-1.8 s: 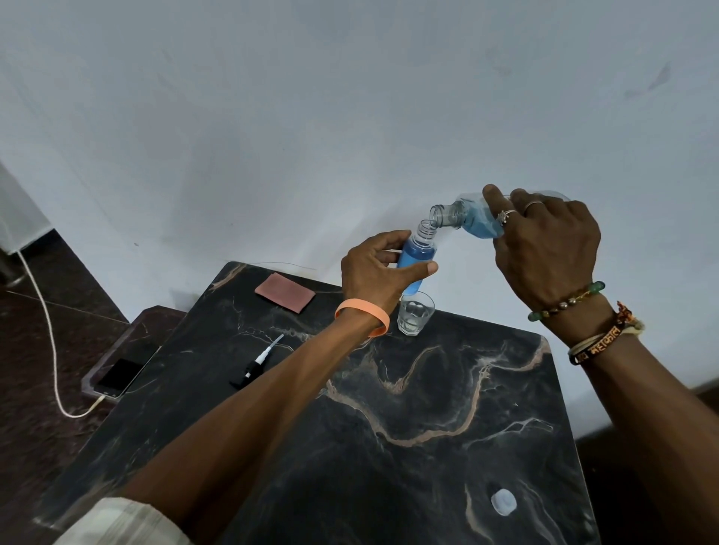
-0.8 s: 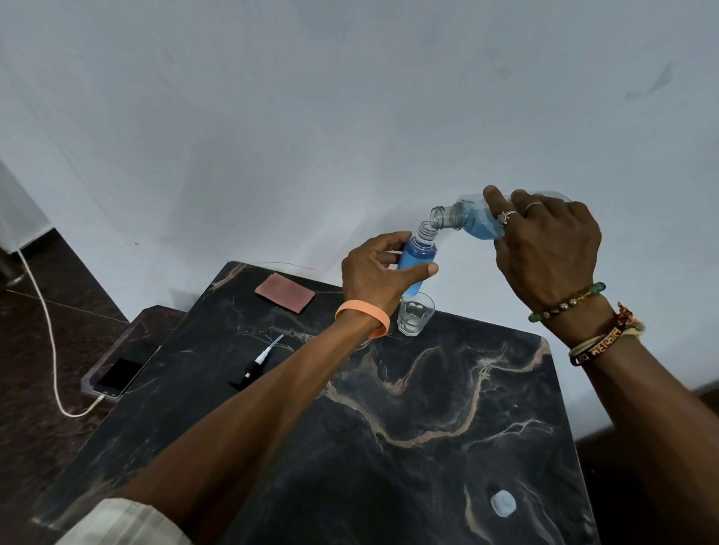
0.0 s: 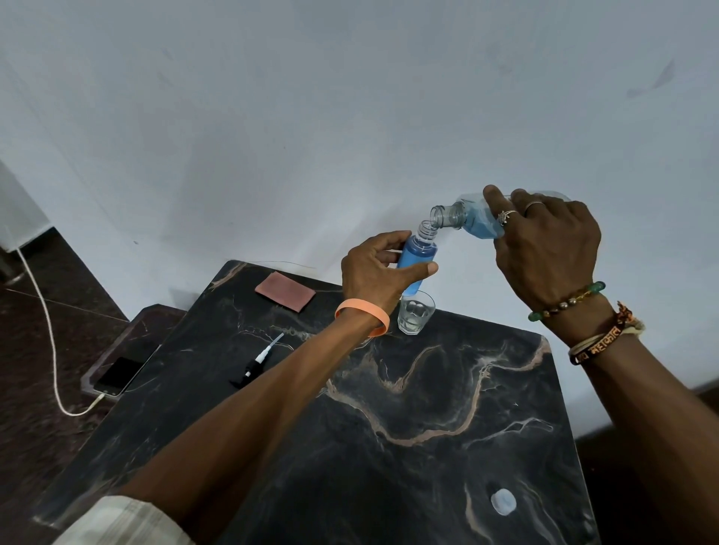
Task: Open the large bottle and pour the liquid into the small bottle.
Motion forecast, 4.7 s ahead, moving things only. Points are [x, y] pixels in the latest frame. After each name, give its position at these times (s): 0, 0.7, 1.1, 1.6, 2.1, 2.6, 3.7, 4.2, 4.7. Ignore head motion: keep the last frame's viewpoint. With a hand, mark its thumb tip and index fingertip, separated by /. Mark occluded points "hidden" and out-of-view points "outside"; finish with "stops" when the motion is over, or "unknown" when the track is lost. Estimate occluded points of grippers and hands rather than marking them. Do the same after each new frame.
large clear mouthwash bottle: [492, 216] [490, 216] [490, 216] [490, 216] [491, 216] [488, 217] [489, 217] [490, 218] [487, 233]
right hand: [513, 224]/[503, 185] [511, 224]/[500, 184] [513, 223]/[501, 184] [512, 225]/[500, 184] [513, 224]/[501, 185] [510, 226]/[498, 186] [512, 226]/[499, 186] [513, 225]/[500, 187] [500, 245]/[492, 206]

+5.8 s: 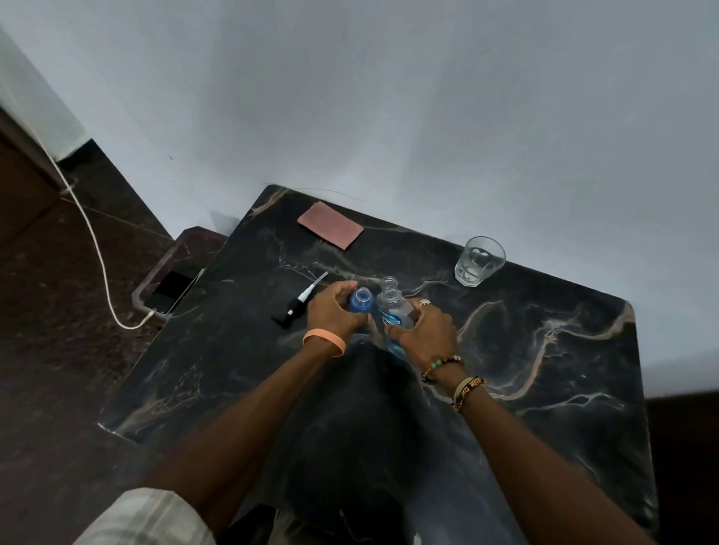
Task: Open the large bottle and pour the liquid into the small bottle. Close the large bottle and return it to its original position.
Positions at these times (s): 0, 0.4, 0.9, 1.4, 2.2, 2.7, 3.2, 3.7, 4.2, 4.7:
large clear mouthwash bottle: [397, 318] [347, 287] [353, 282] [421, 311] outside outside stops
small clear bottle: [361, 302] [347, 310] stops
white bottle cap: [559, 477] [559, 477] [559, 477] [559, 477] [559, 477] [559, 477] [559, 483] [667, 395] [612, 386] [608, 391]
left hand: [371, 322]/[357, 289] [356, 327]/[347, 302] [355, 329]/[344, 294] [347, 336]/[326, 302] [537, 414]/[562, 378] [501, 414]/[517, 393] [534, 485]/[558, 480] [634, 404]/[659, 390] [592, 387]/[607, 381] [607, 396]/[610, 370]
right hand: [384, 325]/[399, 313] [365, 319]/[382, 314] [369, 320]/[383, 309] [395, 327]/[409, 310] [552, 390]/[573, 380] [583, 448]/[612, 421] [545, 485]/[558, 468] [661, 406]/[675, 379] [615, 390]/[615, 365] [583, 409]/[641, 374]

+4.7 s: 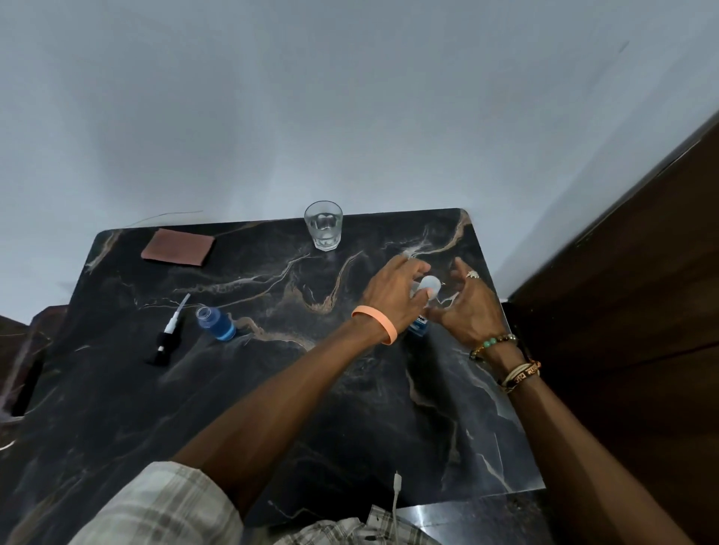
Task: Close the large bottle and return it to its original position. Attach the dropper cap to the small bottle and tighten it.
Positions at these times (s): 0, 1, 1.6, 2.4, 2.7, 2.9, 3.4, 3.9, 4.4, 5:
large clear mouthwash bottle: [422, 311] [439, 306] [435, 309] [429, 309] [429, 310] [427, 310] [419, 307] stops
black and white dropper cap: [169, 333] [169, 333] [169, 333] [169, 333] [169, 333] [169, 333] [169, 333] [169, 333] [169, 330] [134, 299]
left hand: [428, 291]/[425, 269] [447, 286]/[439, 267] [443, 291]/[437, 277] [440, 292]/[438, 278] [439, 291]/[437, 274] [444, 292]/[436, 267] [307, 283]/[297, 265] [130, 335]/[124, 329] [157, 331]/[160, 324] [123, 313]/[118, 303]
right hand: [421, 310]/[455, 262] [425, 304]/[435, 309] [419, 304]/[432, 313] [419, 305]/[427, 309] [425, 304]/[430, 311] [425, 305]/[432, 308] [381, 390]/[398, 382] [163, 360]/[167, 359] [163, 338]/[165, 340] [135, 312]/[151, 291]

